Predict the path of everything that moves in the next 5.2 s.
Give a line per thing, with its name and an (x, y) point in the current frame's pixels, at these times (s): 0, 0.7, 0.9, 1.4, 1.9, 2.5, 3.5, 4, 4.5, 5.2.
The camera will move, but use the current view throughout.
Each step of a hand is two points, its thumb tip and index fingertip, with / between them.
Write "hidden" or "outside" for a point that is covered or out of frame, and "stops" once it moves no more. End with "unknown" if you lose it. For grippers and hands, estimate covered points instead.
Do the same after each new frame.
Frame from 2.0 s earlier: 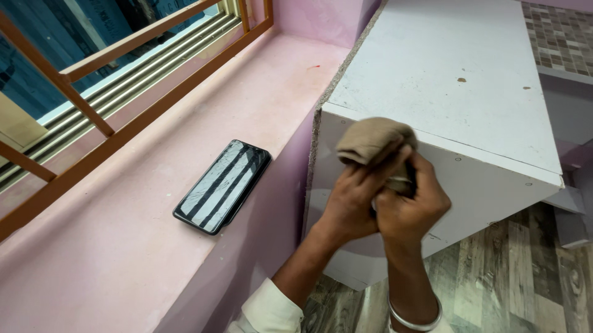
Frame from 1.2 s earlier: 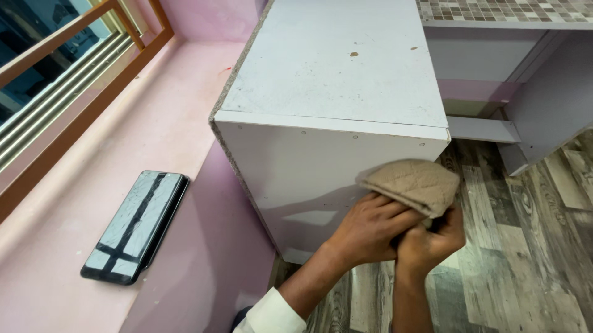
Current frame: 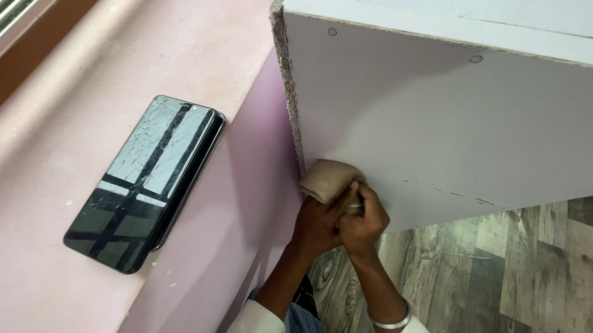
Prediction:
folded brown quilted cloth: (331, 182) (335, 159) (407, 189) (437, 201) (359, 213) (394, 231) (416, 239) (333, 191) (441, 253) hidden
left hand: (356, 224)/(353, 182) (375, 215)/(367, 162) (407, 241)/(413, 215) (434, 248)/(447, 226) (354, 247)/(367, 230) (385, 251)/(393, 243) (402, 260)/(414, 250) (335, 236)/(342, 219) (419, 298)/(441, 252) unknown
right hand: (352, 192)/(354, 187) (360, 183)/(364, 176) (416, 201)/(426, 204) (446, 217)/(449, 219) (361, 222)/(364, 214) (384, 237)/(387, 234) (410, 240)/(409, 234) (362, 205)/(349, 199) (406, 263)/(397, 255) unknown

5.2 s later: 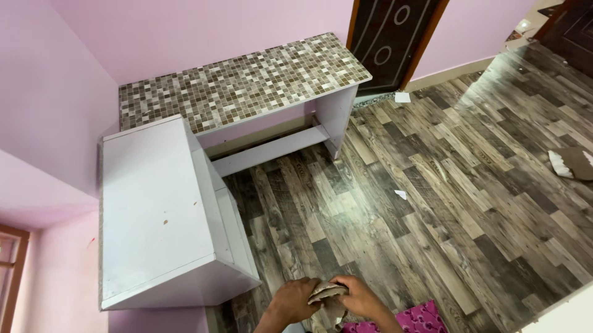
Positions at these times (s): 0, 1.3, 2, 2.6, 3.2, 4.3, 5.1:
folded brown quilted cloth: (328, 293) (383, 156) (306, 124) (257, 99) (218, 73) (147, 93) (128, 86)
left hand: (318, 306)/(317, 286) (372, 167)/(375, 162) (299, 134)/(300, 126) (252, 108)/(250, 99) (213, 83)/(210, 73) (165, 101)/(144, 94) (141, 89)/(123, 80)
right hand: (342, 299)/(333, 290) (387, 158)/(384, 154) (309, 125)/(305, 124) (261, 100)/(253, 99) (221, 76)/(214, 74) (160, 100)/(144, 88) (145, 92)/(134, 86)

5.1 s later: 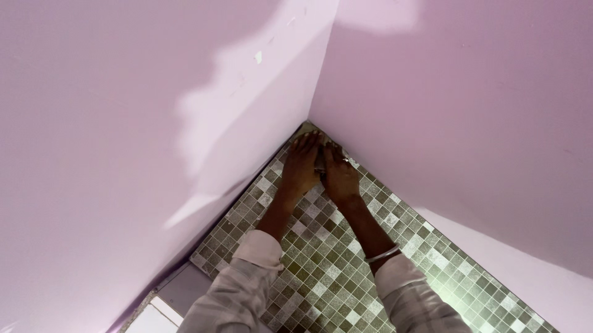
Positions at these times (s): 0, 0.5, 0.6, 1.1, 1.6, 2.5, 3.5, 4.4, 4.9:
folded brown quilted cloth: (316, 143) (313, 148) (317, 140) (304, 181) (329, 199) (278, 218) (268, 192) (276, 212) (224, 245)
left hand: (323, 168)/(320, 133) (313, 179)/(307, 144) (317, 168)/(317, 132) (316, 215)/(311, 185) (331, 233)/(335, 200) (284, 246)/(284, 216) (269, 226)/(270, 187) (287, 249)/(287, 209) (234, 279)/(224, 242)
right hand: (323, 175)/(324, 150) (314, 182)/(316, 153) (320, 171)/(320, 145) (314, 205)/(313, 184) (336, 230)/(336, 209) (282, 244)/(285, 225) (274, 222)/(275, 195) (288, 242)/(288, 223) (236, 261)/(220, 244)

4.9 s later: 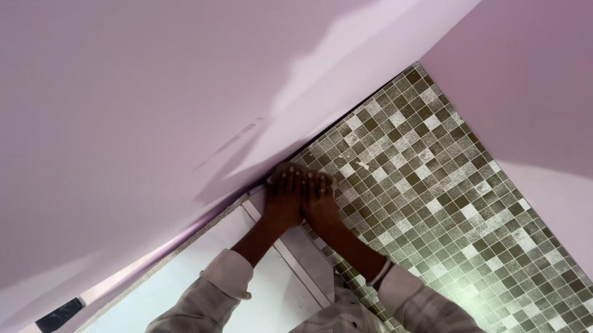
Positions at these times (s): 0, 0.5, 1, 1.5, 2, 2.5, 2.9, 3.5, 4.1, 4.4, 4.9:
folded brown quilted cloth: (298, 176) (304, 196) (324, 188) (324, 207) (355, 259) (424, 276) (391, 270) (451, 284) (499, 199) (511, 276) (485, 261)
left hand: (301, 210)/(298, 174) (312, 221)/(316, 193) (328, 213)/(332, 193) (329, 238)/(334, 228) (356, 300)/(355, 287) (399, 305)/(430, 278) (354, 302)/(393, 291) (409, 304)/(450, 291) (463, 233)/(496, 198) (464, 295)/(511, 281) (449, 282)/(489, 272)
right hand: (308, 193)/(299, 172) (317, 223)/(311, 198) (334, 225)/(344, 197) (327, 238)/(335, 232) (347, 291)/(355, 291) (427, 305)/(436, 296) (375, 296)/(384, 289) (420, 296)/(456, 298) (471, 225)/(510, 213) (477, 287)/(521, 291) (463, 272)/(491, 279)

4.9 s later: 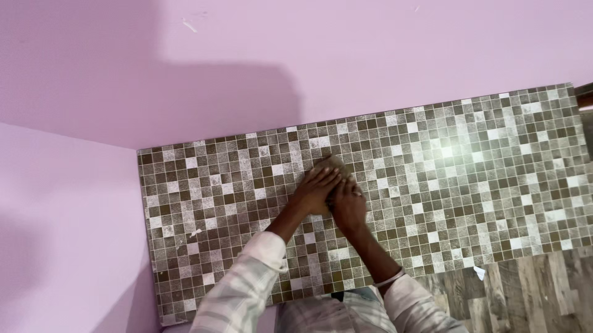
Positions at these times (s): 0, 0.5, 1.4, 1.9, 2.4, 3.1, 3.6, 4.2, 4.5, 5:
folded brown quilted cloth: (331, 173) (311, 235) (314, 263) (368, 256) (399, 265) (463, 246) (377, 211) (453, 214) (387, 173) (493, 138)
left hand: (336, 208)/(342, 175) (312, 273)/(322, 240) (307, 309)/(321, 272) (357, 298)/(372, 260) (384, 295)/(397, 264) (444, 280)/(460, 245) (379, 252)/(375, 213) (442, 244)/(458, 212) (393, 213)/(384, 172) (474, 176)/(491, 138)
right hand: (331, 195)/(345, 178) (315, 265)/(322, 250) (320, 289)/(325, 275) (374, 280)/(384, 262) (400, 294)/(409, 274) (465, 278)/(466, 251) (376, 239)/(378, 214) (438, 243)/(455, 220) (387, 200)/(385, 172) (479, 164)/(499, 138)

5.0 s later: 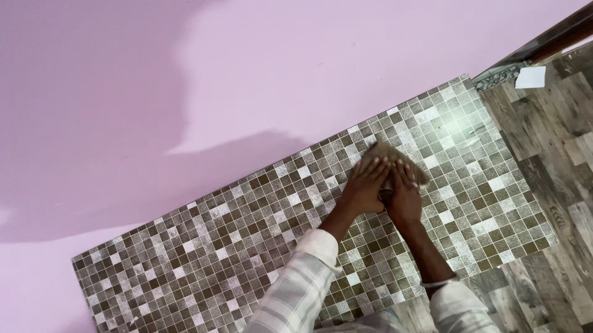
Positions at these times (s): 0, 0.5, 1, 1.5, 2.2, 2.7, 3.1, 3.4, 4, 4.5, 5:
folded brown quilted cloth: (389, 162) (339, 159) (416, 184) (360, 183) (363, 255) (422, 277) (366, 240) (471, 210) (487, 223) (503, 222) (441, 182)
left hand: (381, 205)/(388, 162) (354, 200)/(335, 162) (408, 219)/(411, 185) (359, 223)/(355, 184) (349, 291)/(359, 258) (393, 310)/(415, 280) (367, 287)/(358, 244) (451, 246)/(468, 211) (479, 269)/(480, 228) (482, 266)/(496, 229) (450, 231)/(438, 189)
right hand: (383, 190)/(393, 162) (356, 182)/(341, 157) (412, 208)/(417, 187) (362, 210)/(362, 184) (357, 275)/(365, 257) (414, 302)/(426, 278) (364, 261)/(363, 237) (455, 240)/(469, 213) (488, 257)/(489, 224) (492, 261)/(509, 226) (447, 206)/(441, 180)

